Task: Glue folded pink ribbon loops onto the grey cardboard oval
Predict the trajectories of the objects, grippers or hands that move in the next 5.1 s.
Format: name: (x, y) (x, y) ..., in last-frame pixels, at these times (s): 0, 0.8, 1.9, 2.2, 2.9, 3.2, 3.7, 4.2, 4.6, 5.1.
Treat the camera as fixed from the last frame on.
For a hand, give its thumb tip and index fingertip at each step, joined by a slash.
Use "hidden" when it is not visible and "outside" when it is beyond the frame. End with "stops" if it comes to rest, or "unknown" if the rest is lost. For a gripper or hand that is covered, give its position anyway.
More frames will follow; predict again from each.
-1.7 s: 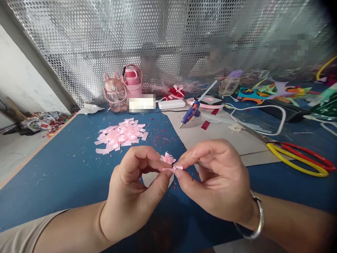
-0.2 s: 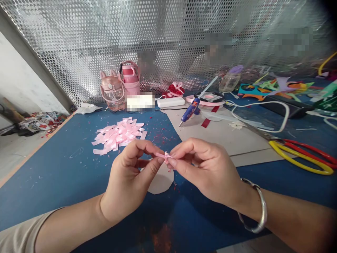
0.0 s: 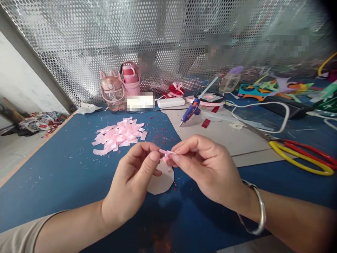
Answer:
small pink ribbon piece: (166, 153) (166, 157) (165, 157) (166, 157) (169, 155) (170, 158) (171, 162) (169, 160) (170, 156) (169, 162)
left hand: (161, 150)/(160, 153) (164, 151)/(162, 161) (168, 157)/(160, 155) (168, 155)/(166, 161) (147, 145)/(156, 151) (154, 149)/(159, 156) (172, 156)/(169, 159) (168, 156)/(170, 160) (158, 158)/(159, 147) (171, 161)/(168, 160)
right hand: (172, 155)/(177, 159) (168, 156)/(172, 160) (165, 160)/(169, 160) (166, 160)/(171, 163) (170, 156)/(175, 160) (172, 160)/(176, 161) (174, 167)/(179, 172) (173, 160)/(178, 164) (175, 155)/(176, 144) (174, 160)/(175, 147)

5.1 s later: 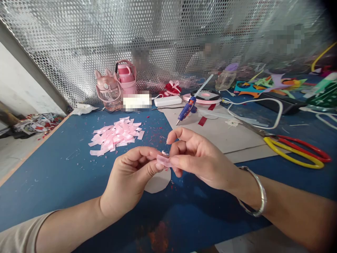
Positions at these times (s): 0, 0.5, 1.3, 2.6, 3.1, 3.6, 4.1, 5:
small pink ribbon piece: (164, 161) (163, 159) (163, 160) (167, 156) (168, 161) (169, 163) (170, 153) (170, 154)
right hand: (169, 159)/(170, 146) (166, 158)/(170, 150) (167, 157)/(173, 154) (167, 155)/(163, 157) (168, 160)/(169, 164) (168, 162)/(171, 169) (168, 157)/(170, 160) (167, 155)/(167, 159)

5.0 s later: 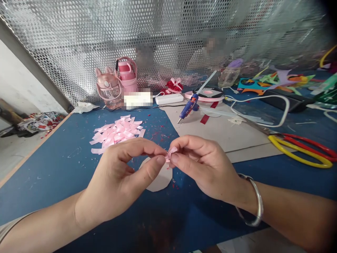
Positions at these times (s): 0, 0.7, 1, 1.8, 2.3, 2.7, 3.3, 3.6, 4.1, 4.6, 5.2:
small pink ribbon piece: (171, 153) (167, 164) (171, 153) (168, 160) (167, 159) (166, 160) (165, 163) (169, 165) (172, 161) (172, 162) (167, 158)
left hand: (165, 156)/(166, 159) (167, 157)/(167, 171) (167, 150)/(166, 152) (163, 153)/(156, 148) (166, 156)/(158, 149) (166, 155)/(166, 157) (170, 159)/(161, 154) (170, 161)/(159, 151) (164, 165)/(162, 147) (160, 167)/(161, 147) (159, 160)/(162, 150)
right hand: (169, 154)/(169, 157) (170, 164)/(169, 169) (171, 156)/(171, 160) (167, 159)/(169, 165) (169, 161)/(172, 168) (169, 159)/(168, 165) (169, 164)/(173, 173) (171, 164)/(176, 170) (173, 164)/(177, 167) (171, 163)/(177, 166) (163, 161)/(168, 162)

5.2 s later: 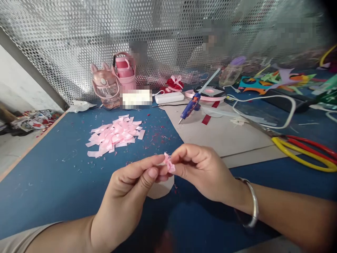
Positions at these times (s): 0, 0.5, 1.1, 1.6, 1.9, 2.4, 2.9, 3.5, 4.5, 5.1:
small pink ribbon piece: (170, 167) (166, 160) (162, 163) (157, 157) (151, 150) (153, 151) (153, 151) (165, 165) (170, 167) (164, 167)
left hand: (162, 170)/(165, 158) (169, 172)/(166, 163) (164, 164)/(164, 167) (160, 157)/(156, 160) (159, 150)/(152, 156) (159, 149)/(154, 155) (160, 150)/(155, 157) (160, 169)/(165, 171) (169, 169)/(170, 165) (168, 165)/(171, 166)
right hand: (165, 168)/(171, 169) (166, 165)/(167, 168) (168, 164)/(164, 153) (182, 145)/(172, 129) (180, 134)/(182, 128) (177, 144)/(181, 141) (185, 139)/(182, 137) (170, 167)/(163, 161) (173, 164)/(170, 165) (172, 162)/(170, 165)

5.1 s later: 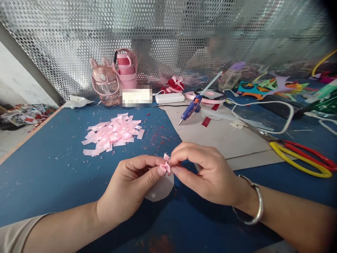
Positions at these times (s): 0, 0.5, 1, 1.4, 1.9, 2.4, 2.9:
small pink ribbon piece: (165, 169) (166, 172) (167, 169) (167, 168) (167, 173) (170, 182) (164, 173)
left hand: (169, 167)/(172, 167) (166, 168)/(166, 170) (163, 170)/(167, 174) (166, 169)/(170, 175) (164, 174)/(173, 178) (169, 182)/(174, 185) (165, 171)/(169, 178)
right hand: (174, 164)/(172, 167) (171, 169)/(168, 173) (172, 166)/(171, 173) (171, 167)/(168, 171) (170, 171)/(168, 175) (172, 176)/(171, 178) (168, 171)/(168, 175)

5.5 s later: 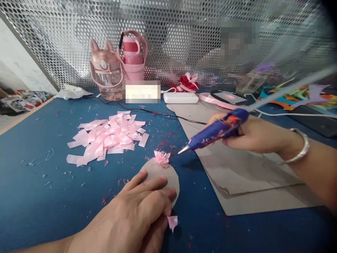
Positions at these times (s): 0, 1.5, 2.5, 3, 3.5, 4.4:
small pink ribbon piece: (172, 223) (147, 169) (155, 168) stops
blue hot glue gun: (217, 130) hidden hidden (203, 146) (203, 146) (219, 119)
grey cardboard oval with pink loops: (161, 181) (156, 188) stops
left hand: (161, 219)/(186, 204) (149, 174)/(151, 181) unknown

